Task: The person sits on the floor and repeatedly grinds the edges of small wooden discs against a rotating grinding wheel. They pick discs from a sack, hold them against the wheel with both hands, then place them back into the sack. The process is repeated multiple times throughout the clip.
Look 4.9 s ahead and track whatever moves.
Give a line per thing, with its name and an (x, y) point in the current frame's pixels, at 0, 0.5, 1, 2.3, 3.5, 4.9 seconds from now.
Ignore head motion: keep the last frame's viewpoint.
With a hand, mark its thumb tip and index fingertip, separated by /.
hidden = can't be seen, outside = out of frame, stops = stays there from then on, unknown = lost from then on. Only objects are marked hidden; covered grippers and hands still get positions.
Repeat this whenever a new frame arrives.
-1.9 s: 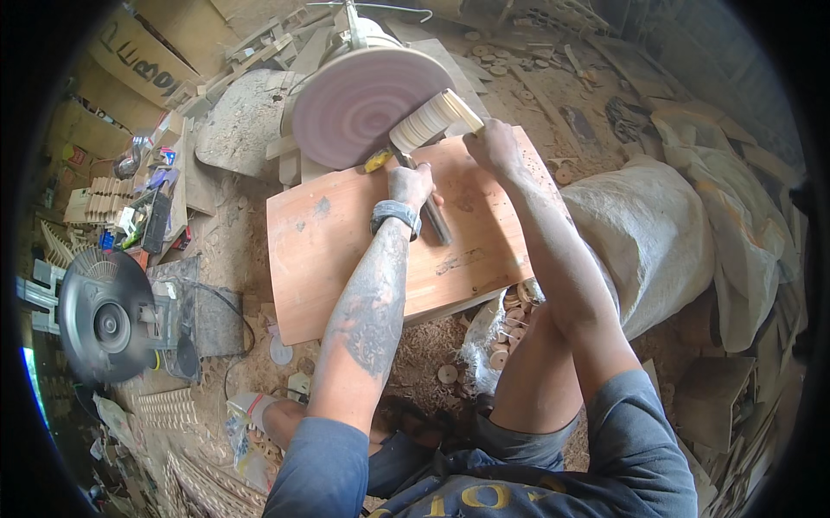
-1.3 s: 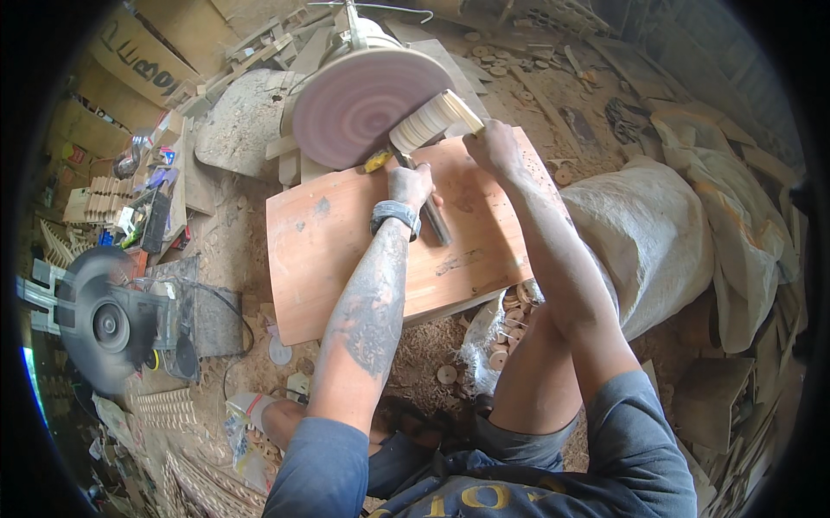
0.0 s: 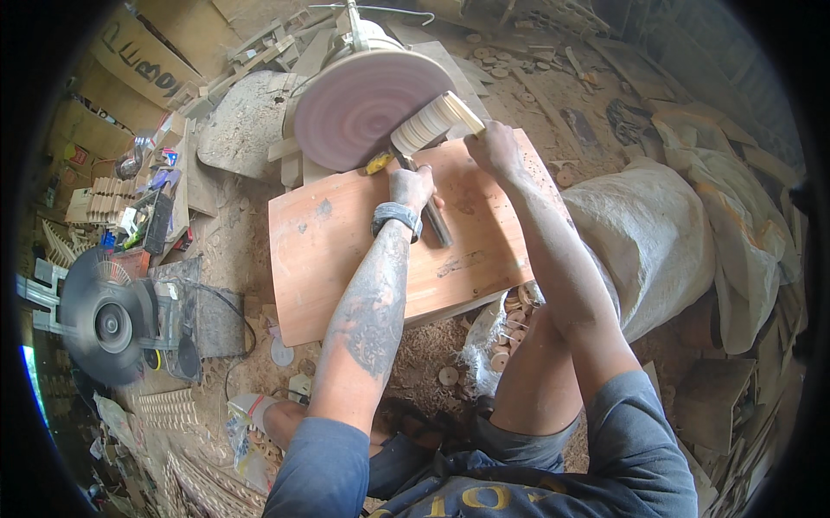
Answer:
metal bar holder with yellow-handled spindle: (412, 183) (413, 183) (414, 183) (314, 274) (422, 162) (420, 175)
flat wooden stick: (467, 114) (468, 114) (468, 113) (478, 197) (494, 129) (482, 127)
long stack of wooden discs: (424, 124) (424, 125) (424, 124) (386, 199) (448, 120) (439, 129)
left hand: (429, 165)/(431, 184) (428, 164)/(430, 181) (428, 162)/(430, 183) (348, 274)/(350, 264) (434, 151)/(427, 163) (435, 159)/(436, 178)
right hand: (473, 138)/(479, 139) (472, 138)/(479, 138) (472, 136)/(478, 137) (434, 212)/(440, 216) (479, 152)/(491, 163) (476, 153)/(490, 160)

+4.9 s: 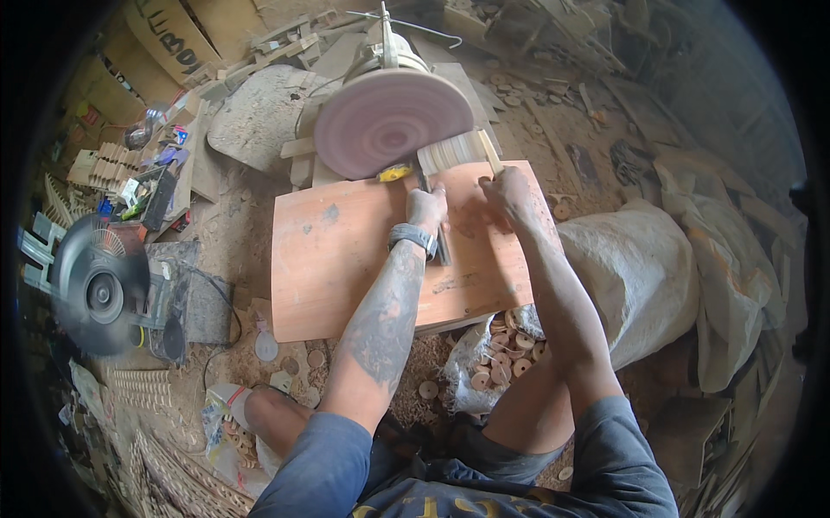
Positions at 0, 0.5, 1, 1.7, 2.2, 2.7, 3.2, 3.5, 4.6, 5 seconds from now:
metal bar holder with yellow-handled spindle: (427, 194) (425, 196) (425, 195) (424, 195) (425, 194) (425, 193) (419, 193) (386, 216) (206, 435) outside
flat wooden stick: (492, 155) (488, 154) (489, 153) (487, 152) (487, 152) (489, 152) (483, 159) (490, 182) (473, 317) (477, 320)
long stack of wooden discs: (451, 153) (448, 153) (448, 151) (446, 152) (445, 152) (445, 151) (438, 155) (431, 158) (203, 340) (151, 494)
left hand: (444, 181)/(442, 199) (442, 183)/(440, 198) (442, 184)/(440, 198) (442, 184)/(440, 198) (442, 182)/(441, 199) (441, 183)/(442, 197) (436, 187)/(435, 199) (407, 206)/(401, 225) (201, 415)/(222, 431) (176, 510)/(191, 512)
right hand: (482, 180)/(495, 188) (479, 180)/(492, 188) (483, 181)/(493, 185) (478, 181)/(490, 188) (480, 179)/(493, 186) (481, 178)/(492, 186) (477, 185)/(487, 191) (466, 204)/(477, 220) (447, 324)/(450, 326) (457, 323)/(460, 332)

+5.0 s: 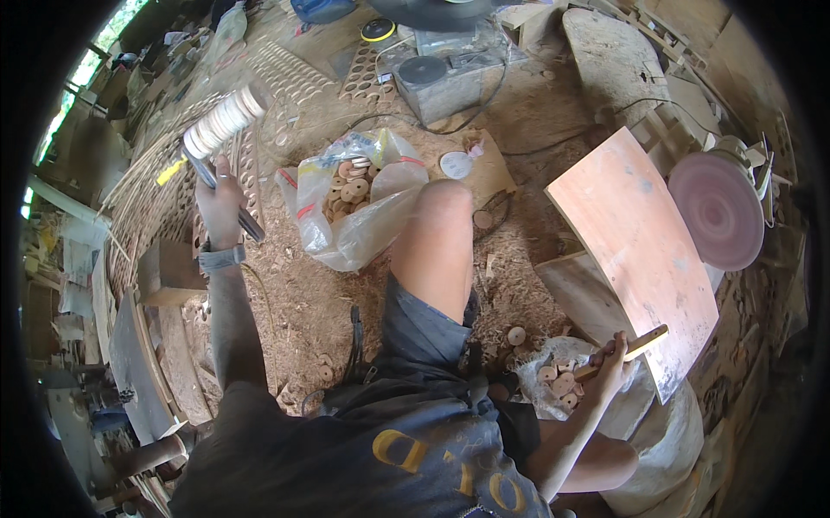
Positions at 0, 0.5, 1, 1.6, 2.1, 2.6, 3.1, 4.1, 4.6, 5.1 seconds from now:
metal bar holder with yellow-handled spindle: (207, 179) (241, 195) (347, 195) (333, 155) (405, 214) (512, 261) (508, 148) (525, 146) stops
flat wooden stick: (633, 347) (635, 356) (577, 319) (565, 337) (553, 267) (561, 253) (532, 156) (545, 148) stops
long stack of wooden discs: (224, 122) (379, 181) (379, 181) hidden hidden hidden hidden hidden hidden hidden
clear plastic bag with red stripe: (348, 201) (348, 201) (353, 191) (354, 194) (400, 198) stops
handful of wooden discs: hidden hidden hidden hidden hidden hidden hidden hidden (610, 416) (576, 411)
left hand: (226, 160)/(236, 178) (252, 191)/(237, 202) (364, 171)/(367, 181) (352, 149)/(352, 155) (408, 167)/(419, 174) (536, 269)/(545, 282) (539, 150)/(534, 148) (557, 141)/(549, 138) (556, 143)/(547, 142) (560, 146)/(550, 148)
right hand: (624, 334)/(615, 340) (627, 341)/(617, 347) (560, 326)/(561, 318) (550, 343)/(549, 350) (537, 293)/(548, 269) (558, 283)/(568, 277) (562, 398)/(570, 401) (534, 370)/(547, 359) (615, 424)/(616, 411) (580, 410)/(582, 409)

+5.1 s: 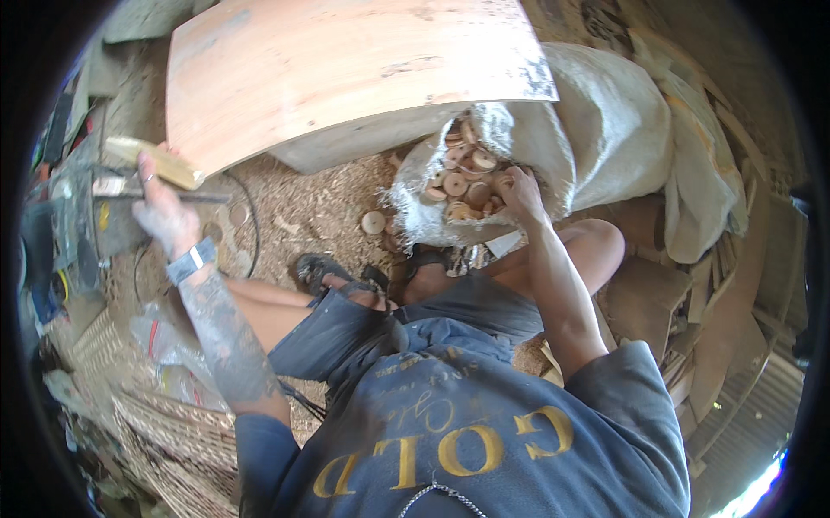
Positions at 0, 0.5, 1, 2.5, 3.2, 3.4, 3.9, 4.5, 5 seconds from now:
metal bar holder with yellow-handled spindle: (143, 192) (147, 185) (149, 169) (150, 176) (151, 176) (151, 178) (150, 175) (152, 169) (155, 168)
flat wooden stick: (156, 162) (163, 155) (168, 143) (164, 147) (166, 148) (166, 149) (166, 149) (169, 145) (171, 143)
handful of wooden discs: (503, 183) (489, 194) (385, 182) hidden hidden hidden hidden hidden hidden
handful of wooden discs: hidden hidden hidden (533, 154) (496, 194) (510, 185) (508, 166) (375, 193) (335, 191)
left hand: (144, 154)/(157, 150) (151, 146)/(154, 145) (156, 131)/(160, 132) (158, 133)/(161, 140) (158, 135)/(158, 141) (160, 134)/(160, 140) (161, 137)/(165, 143) (164, 130)/(164, 136) (159, 131)/(166, 136)
right hand: (505, 179)/(506, 173) (487, 193)/(501, 178) (383, 195)/(391, 173) (554, 155)/(531, 143) (495, 202)/(505, 175) (507, 193)/(520, 170) (513, 165)/(520, 158) (391, 179)/(380, 184) (418, 230)/(424, 217)

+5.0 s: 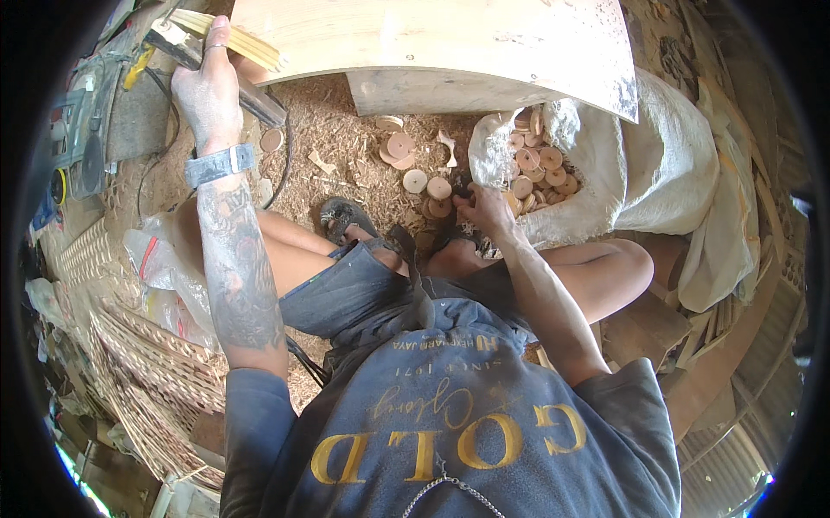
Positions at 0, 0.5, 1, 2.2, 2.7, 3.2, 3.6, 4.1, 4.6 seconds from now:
metal bar holder with yellow-handled spindle: (201, 62) (202, 64) (192, 71) hidden (190, 71) (189, 71) (189, 73) stops
flat wooden stick: (228, 39) (229, 39) (218, 44) hidden (217, 43) (217, 44) stops
handful of wooden discs: hidden hidden hidden (530, 201) (459, 150) (415, 129) stops
handful of wooden discs: hidden hidden hidden hidden hidden hidden (506, 186) (510, 197) (547, 188)
right hand: (457, 203)/(465, 192) (435, 205)/(437, 178) (390, 164)/(408, 140) (518, 199)/(535, 192) (521, 158)/(525, 153) (482, 207)/(498, 179) (505, 196)/(514, 176) (512, 211)/(514, 191) (552, 211)/(550, 170)

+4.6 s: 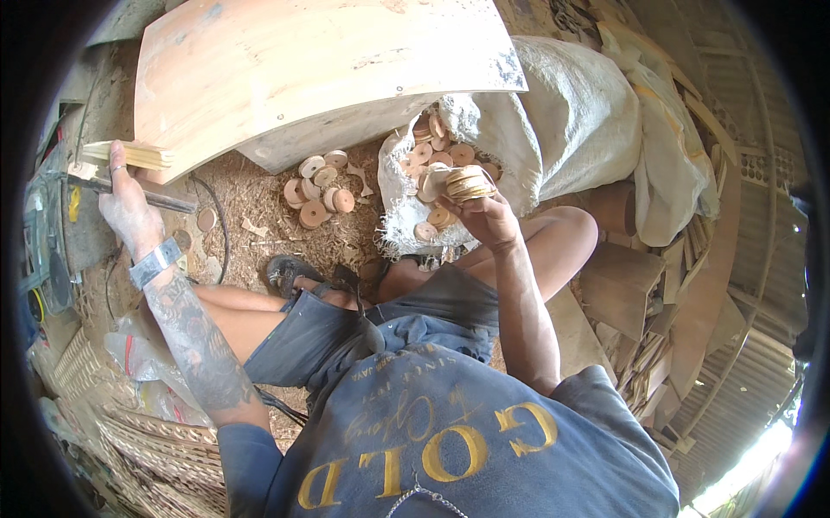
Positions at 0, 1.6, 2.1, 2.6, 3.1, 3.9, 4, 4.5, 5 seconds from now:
handful of wooden discs: (467, 184) (355, 176) (355, 176) (355, 176) hidden hidden hidden hidden hidden
handful of wooden discs: hidden (444, 187) (443, 190) (431, 164) (344, 181) hidden hidden hidden hidden
right hand: (469, 206)/(458, 168) (449, 196)/(447, 188) (441, 198)/(443, 179) (448, 162)/(429, 154) (457, 169)/(462, 173) (435, 161)/(450, 157) (425, 164)/(442, 154) (430, 173)/(443, 172) (440, 209)/(454, 209)

